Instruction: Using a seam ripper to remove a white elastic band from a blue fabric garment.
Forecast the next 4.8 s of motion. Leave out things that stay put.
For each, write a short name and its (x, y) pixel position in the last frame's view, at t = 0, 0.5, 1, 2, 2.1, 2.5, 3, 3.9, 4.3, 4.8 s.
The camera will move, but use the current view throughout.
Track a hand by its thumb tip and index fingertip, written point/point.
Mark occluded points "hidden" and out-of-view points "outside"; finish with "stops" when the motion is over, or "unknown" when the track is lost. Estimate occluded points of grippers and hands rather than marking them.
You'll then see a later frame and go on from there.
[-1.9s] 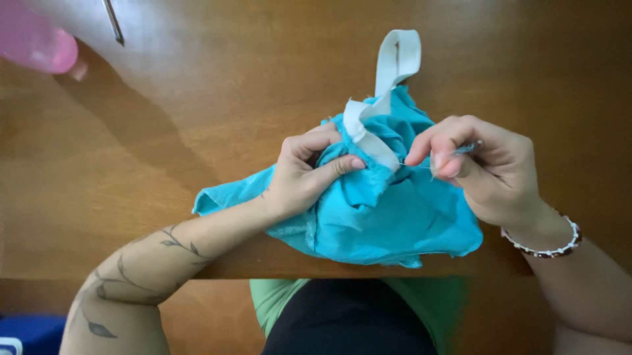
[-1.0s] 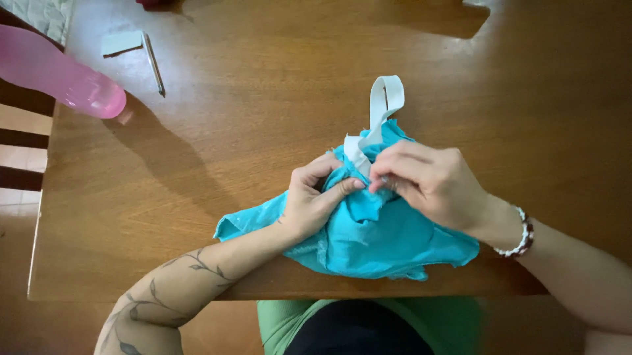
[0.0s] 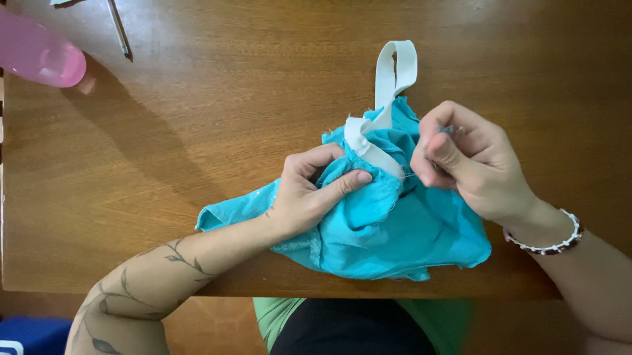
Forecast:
blue garment with white elastic band: (380, 212) (378, 212) (382, 210) (384, 214) (383, 214) (383, 215) (379, 217) (383, 218) (383, 219) (389, 229)
clump of blue thread: (444, 131) (449, 144) (455, 156) (429, 183) (426, 194) (425, 192) hidden hidden hidden hidden
left hand: (365, 177)/(354, 186) (366, 179)/(354, 185) (353, 163)/(360, 160) (375, 197)/(383, 167) (375, 194)/(376, 178) (379, 190)/(381, 180) (379, 201)/(384, 181) (382, 198)/(386, 184) (379, 195)/(361, 202) (379, 210)/(350, 221)
right hand: (434, 141)/(428, 153) (412, 171)/(411, 178) (431, 163)/(420, 170) (406, 166)/(387, 158) (400, 180)/(385, 162) (388, 210)/(387, 166) (391, 171)/(393, 179) (427, 152)/(423, 160) (387, 181)/(396, 174) (415, 201)/(403, 184)

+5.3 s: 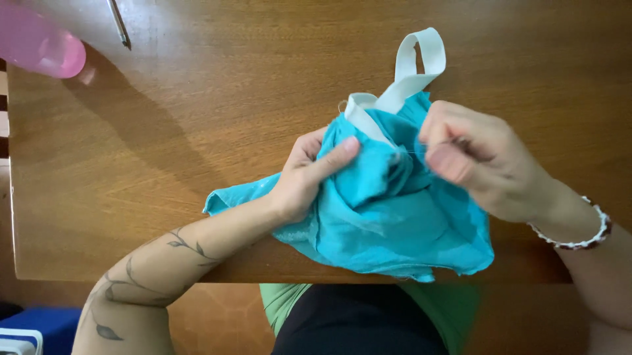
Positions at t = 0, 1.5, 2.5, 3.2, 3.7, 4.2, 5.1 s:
blue garment with white elastic band: (387, 199) (377, 197) (384, 223) (388, 216) (387, 214) (396, 221) (390, 220)
clump of blue thread: hidden hidden hidden (438, 95) (508, 43) (503, 68) (558, 39)
left hand: (353, 145)/(365, 152) (373, 163)/(360, 158) (366, 196)/(368, 185) (371, 186)/(376, 172) (372, 185)/(375, 173) (396, 193)/(371, 179) (373, 178)/(380, 165)
right hand: (433, 151)/(452, 172) (384, 163)/(391, 144) (464, 74)/(494, 108) (439, 98)/(431, 96) (545, 47)/(523, 35) (523, 81)/(552, 82) (553, 37)/outside

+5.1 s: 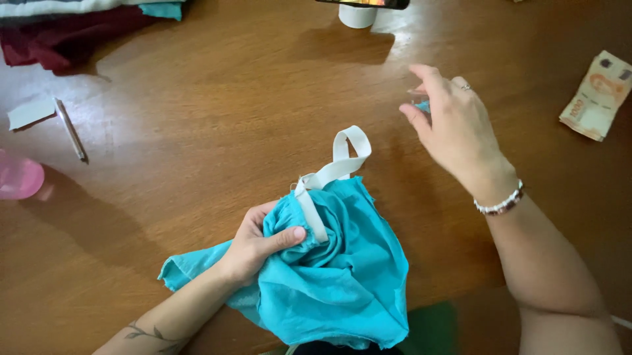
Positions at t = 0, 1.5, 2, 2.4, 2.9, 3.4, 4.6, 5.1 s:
blue garment with white elastic band: (326, 264) (315, 255) (313, 247) (317, 245) (319, 251) (326, 254) (322, 250) (334, 249)
red and clear seam ripper: hidden hidden (370, 237) (378, 199) (372, 187) (366, 175) hidden hidden
left hand: (303, 232)/(310, 220) (278, 214)/(300, 229) (313, 251)/(323, 236) (306, 241)/(320, 240) (299, 236)/(294, 245) (308, 228)/(303, 223) (297, 211)/(298, 217) (298, 216)/(297, 221)
right hand: (404, 110)/(413, 72) (335, 246)/(349, 237) (329, 237)/(327, 214) (349, 205)/(354, 211) (348, 207)/(350, 231) (356, 194)/(359, 207) (405, 100)/(396, 94) (433, 92)/(416, 96)

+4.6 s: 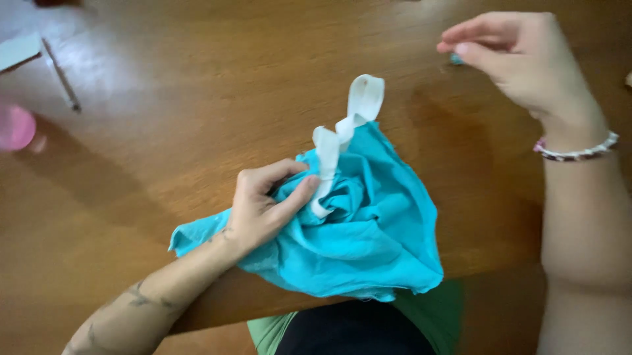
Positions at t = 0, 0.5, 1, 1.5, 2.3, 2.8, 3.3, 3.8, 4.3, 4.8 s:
blue garment with white elastic band: (341, 225) (354, 223) (354, 224) (347, 235) (327, 234) (333, 225) (340, 224) (336, 217) stops
red and clear seam ripper: hidden hidden hidden hidden (365, 172) (392, 200) (392, 177) (393, 200) (373, 208) (383, 188)
left hand: (315, 180)/(315, 186) (315, 185)/(313, 190) (316, 185)/(314, 188) (317, 187)/(317, 192) (309, 194)/(312, 196) (319, 223)/(316, 212) (331, 224)/(340, 186) (324, 224)/(324, 183) (325, 212)/(317, 172) (324, 217)/(323, 182)
right hand: (454, 48)/(443, 40) (487, 38)/(464, 44) (501, 21)/(487, 34) (379, 125)/(388, 128) (370, 179)/(380, 162) (353, 209)/(355, 198) (364, 185)/(369, 193) (350, 218)/(361, 184) (360, 199)/(356, 201) (343, 200)/(348, 185)

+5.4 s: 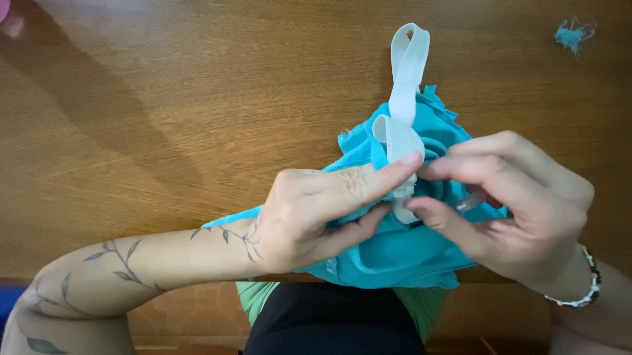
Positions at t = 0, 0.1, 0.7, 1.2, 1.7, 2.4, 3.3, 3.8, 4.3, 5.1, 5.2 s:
blue garment with white elastic band: (400, 212) (403, 213) (391, 208) (383, 212) (380, 213) (380, 228) (363, 219) (365, 219) (371, 220) stops
red and clear seam ripper: (468, 203) (465, 201) (452, 207) hidden hidden hidden (446, 142) (427, 162) (412, 153) (386, 153) (391, 150)
left hand: (388, 204)/(406, 167) (385, 201)/(410, 176) (375, 189)/(396, 147) (368, 177)/(382, 158) (347, 159)/(344, 175) (378, 183)/(381, 153) (365, 131)/(353, 129) (365, 148)/(355, 146) (365, 131)/(369, 149) (363, 135)/(367, 139) (365, 137)/(366, 137)
right hand: (413, 196)/(426, 174) (416, 183)/(424, 178) (427, 200)/(417, 212) (393, 184)/(389, 195) (392, 182)/(366, 180) (413, 159)/(416, 167) (440, 151)/(446, 130) (410, 176)/(439, 154) (383, 168)/(416, 148) (359, 158)/(389, 150) (364, 159)/(393, 150)

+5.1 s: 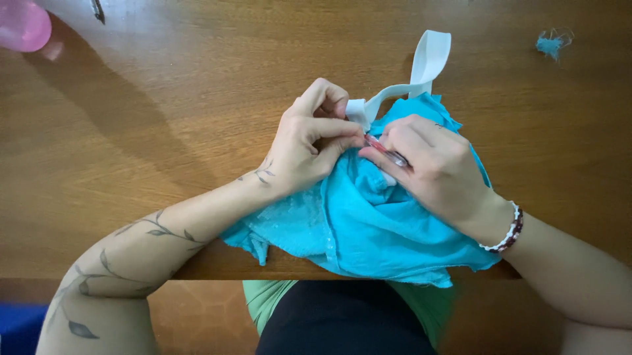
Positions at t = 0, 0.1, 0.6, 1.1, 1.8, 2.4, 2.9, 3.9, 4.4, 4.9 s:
blue garment with white elastic band: (375, 207) (372, 207) (369, 205) (376, 197) (379, 203) (389, 204) (409, 191) (402, 208) (379, 209) (383, 201)
red and clear seam ripper: (384, 150) (389, 147) (387, 149) (464, 108) (502, 189) (483, 161) (631, 38) (477, 168) (512, 154) (506, 140)
left hand: (363, 134)/(367, 138) (365, 135)/(366, 136) (361, 123)/(366, 129) (359, 118)/(376, 122) (370, 148)/(387, 150) (375, 149)/(391, 156) (371, 132)/(377, 124) (387, 162)/(376, 159) (374, 212)/(359, 171) (369, 210)/(375, 202)
right hand: (359, 156)/(387, 147) (364, 155)/(391, 147) (368, 136)/(397, 147) (463, 113)/(465, 100) (393, 173)/(470, 175) (413, 144)/(461, 156) (580, 48)/(610, 52) (405, 203)/(465, 174) (408, 177)/(466, 174) (402, 175)/(459, 167)

